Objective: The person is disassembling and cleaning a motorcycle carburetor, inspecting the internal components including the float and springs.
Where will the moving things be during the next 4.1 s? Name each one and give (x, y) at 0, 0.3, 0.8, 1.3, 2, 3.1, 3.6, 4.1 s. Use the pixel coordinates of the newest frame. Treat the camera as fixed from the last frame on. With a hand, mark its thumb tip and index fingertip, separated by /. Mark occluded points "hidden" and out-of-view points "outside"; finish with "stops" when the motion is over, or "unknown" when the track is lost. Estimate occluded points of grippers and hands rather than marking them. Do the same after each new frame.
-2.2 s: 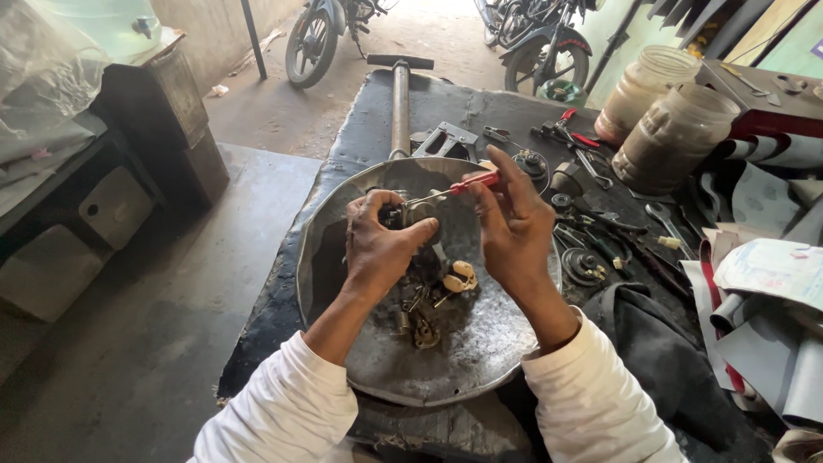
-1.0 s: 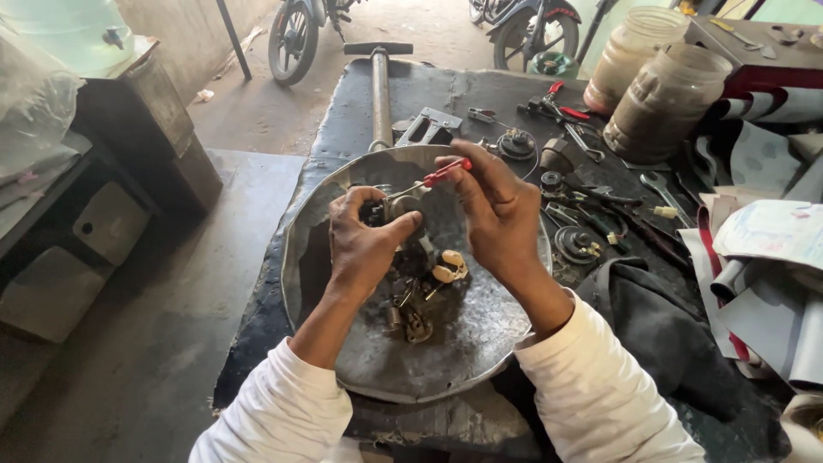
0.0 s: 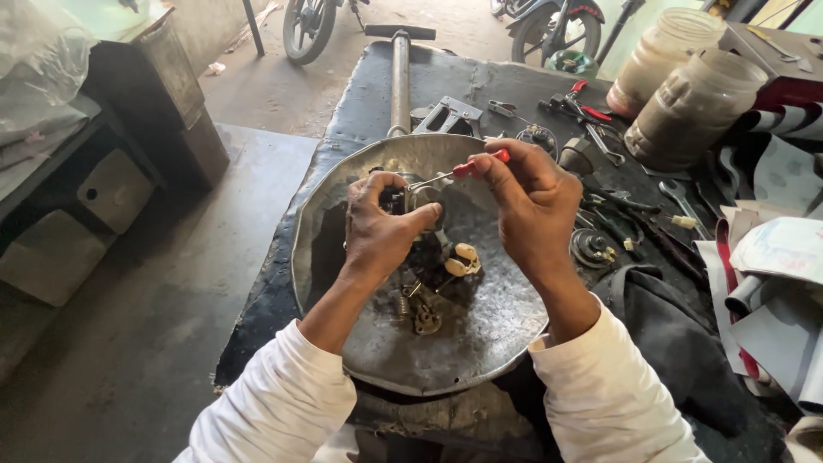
metal carburetor body: (408, 206) (407, 205) (406, 206) (408, 206) (407, 203) (393, 210) (402, 210) (394, 192)
small red screwdriver: (463, 170) (458, 168) (456, 172) (459, 171) (480, 161) (661, 231) (599, 289) (565, 281)
left hand: (436, 212)/(402, 187) (435, 211)/(401, 187) (434, 211)/(401, 188) (434, 211)/(401, 188) (428, 203)/(399, 185) (418, 211)/(396, 194) (424, 210)/(400, 189) (414, 195)/(390, 177)
right hand: (486, 162)/(488, 142) (485, 162)/(488, 130) (484, 162)/(480, 128) (486, 161)/(479, 138) (511, 148)/(503, 143) (720, 225)/(705, 226) (615, 273)/(615, 273) (588, 269)/(615, 253)

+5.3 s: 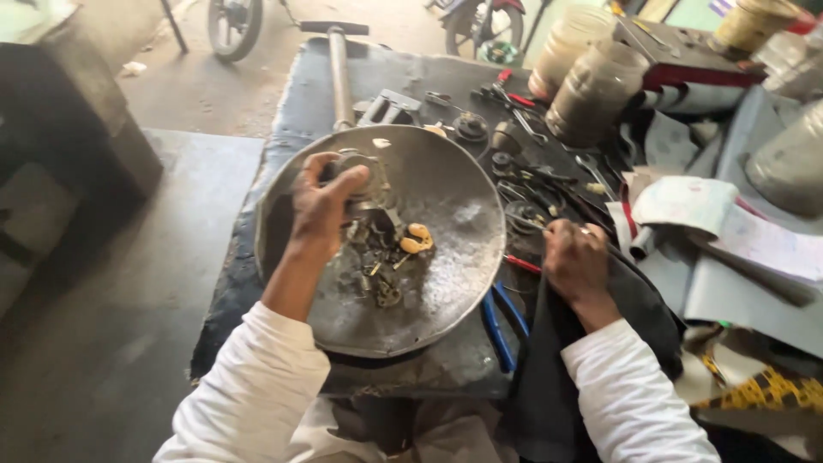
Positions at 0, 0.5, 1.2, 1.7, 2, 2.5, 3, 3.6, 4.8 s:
long orange-handled screwdriver: (547, 229) (562, 122) (533, 135) (614, 224) (649, 249) (533, 276) (517, 272) (510, 275) (486, 288)
left hand: (356, 169)/(343, 156) (373, 179)/(344, 158) (374, 181)/(343, 165) (379, 192)/(350, 172) (376, 186)/(347, 167) (375, 177)/(346, 162) (378, 180)/(351, 167) stops
right hand: (546, 231)/(551, 232) (565, 215)/(578, 213) (517, 155)/(534, 169) (646, 202)/(645, 189) (723, 315)/(704, 299) (618, 331)/(645, 322) (600, 321)/(625, 317) (581, 329)/(607, 309) (539, 346)/(546, 326)

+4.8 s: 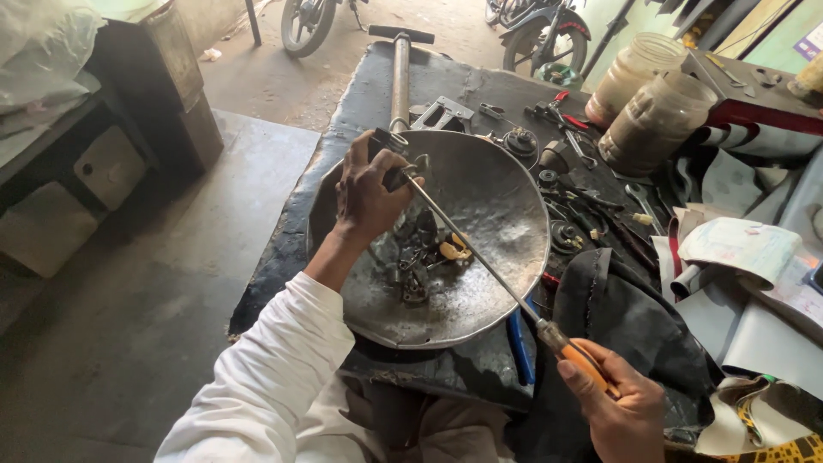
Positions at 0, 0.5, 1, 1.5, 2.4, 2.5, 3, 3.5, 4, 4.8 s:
long orange-handled screwdriver: (517, 298) (538, 314) (526, 311) (543, 294) (528, 302) (527, 302) (527, 300) (531, 308) (608, 273) (594, 279)
left hand: (419, 185)/(400, 167) (395, 153)/(377, 153) (402, 163)/(387, 157) (416, 175)/(394, 166) (414, 175)/(393, 162) (414, 174)/(391, 161) (407, 168)/(384, 155) (414, 172)/(393, 159) (363, 137)/(369, 144) (345, 128)/(401, 145)
right hand: (566, 363)/(575, 344) (593, 391)/(611, 365) (574, 377)/(588, 351) (609, 367)/(617, 329) (573, 370)/(593, 334) (571, 369)/(592, 331) (571, 372)/(593, 334) (581, 378)/(595, 349) (623, 329)/(645, 316) (496, 213)/(507, 194)

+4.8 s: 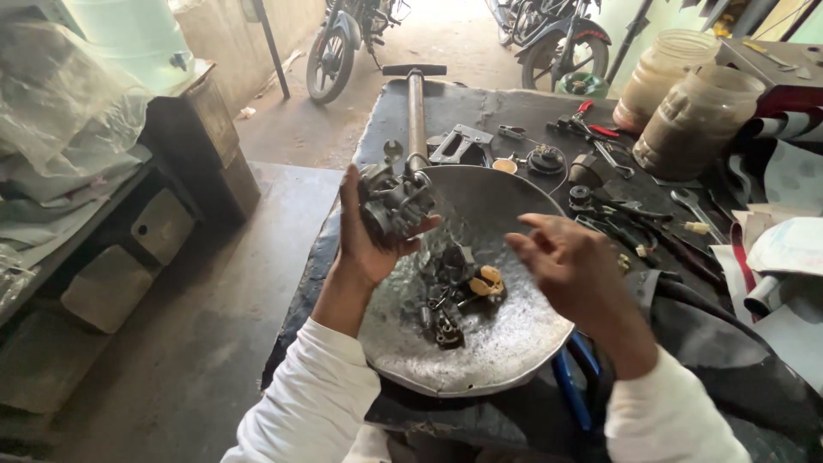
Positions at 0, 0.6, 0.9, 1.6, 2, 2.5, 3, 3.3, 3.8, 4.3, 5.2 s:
metal carburetor body: (395, 203) (439, 229) (444, 231) (443, 230) (441, 224) (424, 220) (411, 213) (410, 207) (419, 214) (436, 221) (467, 220)
long orange-handled screwdriver: (633, 314) (617, 324) stops
left hand: (345, 163)/(406, 174) (412, 182)/(455, 196) (412, 183)/(442, 208) (415, 198)/(438, 209) (418, 187)/(436, 198) (396, 184)/(425, 199) (381, 186)/(411, 192) (364, 175)/(416, 186) (379, 182)/(435, 204) (397, 183)/(442, 209) (420, 195)/(446, 230)
right hand: (513, 240)/(525, 216) (473, 257)/(482, 205) (481, 253)/(477, 223) (497, 239)/(487, 226) (494, 237)/(486, 221) (510, 242)/(498, 229) (523, 235)/(517, 230) (527, 229)/(521, 229) (510, 241)/(508, 236) (507, 241)/(506, 234) (513, 231)/(505, 223)

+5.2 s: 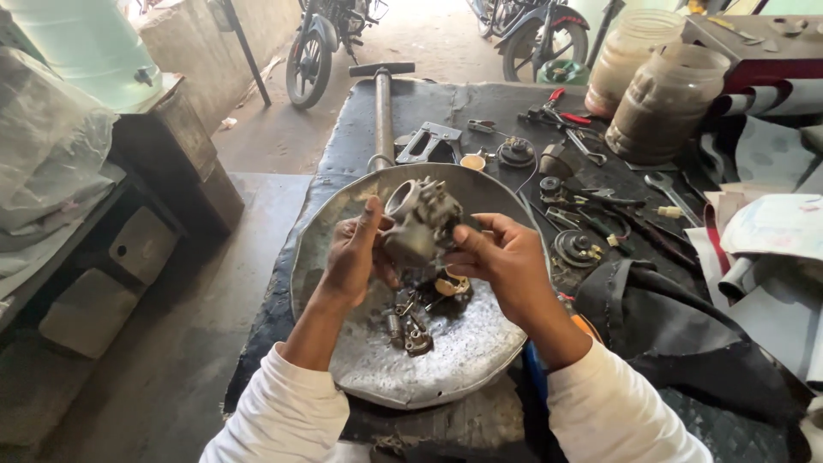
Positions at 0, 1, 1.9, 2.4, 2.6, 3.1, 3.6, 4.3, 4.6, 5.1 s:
metal carburetor body: (418, 224) (409, 230) (385, 234) (374, 237) (376, 241) stops
long orange-handled screwdriver: (580, 323) (580, 323) (570, 326) (628, 366) (552, 385) (543, 384) (537, 381) (538, 385) stops
left hand: (367, 203)/(401, 235) (364, 198)/(405, 214) (367, 206)/(377, 201) (352, 205)/(361, 203) (355, 212)/(363, 210) (355, 213)/(364, 212) (352, 211)/(363, 212) (368, 214)/(374, 209) stops
right hand: (462, 231)/(459, 223) (443, 247)/(442, 253) (563, 335)/(585, 316) (672, 432)/(686, 398) outside/(631, 423) outside/(622, 427) outside/(613, 426) outside/(607, 423) outside/(581, 435) (580, 453)/(579, 400)

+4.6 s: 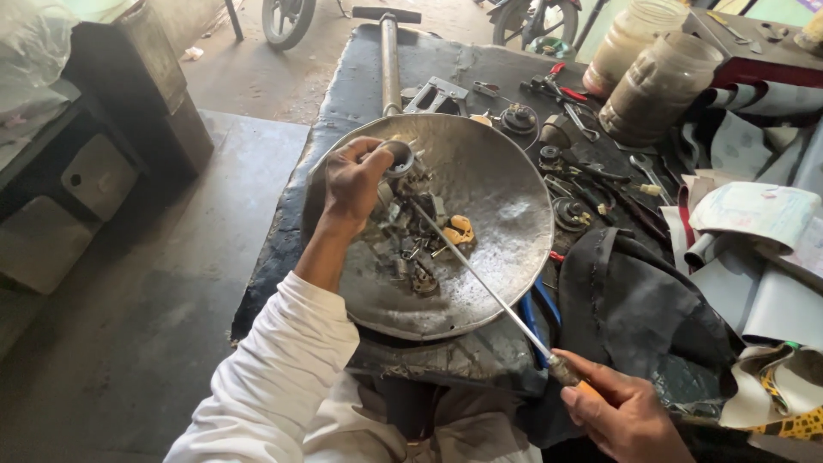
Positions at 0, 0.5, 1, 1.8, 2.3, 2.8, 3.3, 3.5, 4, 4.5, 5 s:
long orange-handled screwdriver: (522, 325) (533, 318) (535, 311) (531, 304) (542, 304) (543, 297) (539, 296) (539, 297) (541, 307) (542, 311) (536, 301)
left hand: (390, 154)/(394, 148) (391, 151)/(392, 148) (385, 144)/(386, 142) (391, 148)/(391, 149) (381, 146)/(386, 150) (383, 151)/(390, 150) (380, 150)/(387, 151) (380, 150)/(388, 151) (373, 132)/(383, 128) (377, 144)/(391, 150) (400, 159)/(407, 143)
right hand: (572, 396)/(559, 368) (563, 377)/(566, 335) (578, 373)/(570, 337) (591, 362)/(572, 361) (605, 364)/(604, 325) (603, 371)/(604, 344) (596, 370)/(595, 343) (595, 368)/(595, 342) (582, 381)/(591, 344) (596, 364)/(573, 358) (581, 361)/(564, 337)

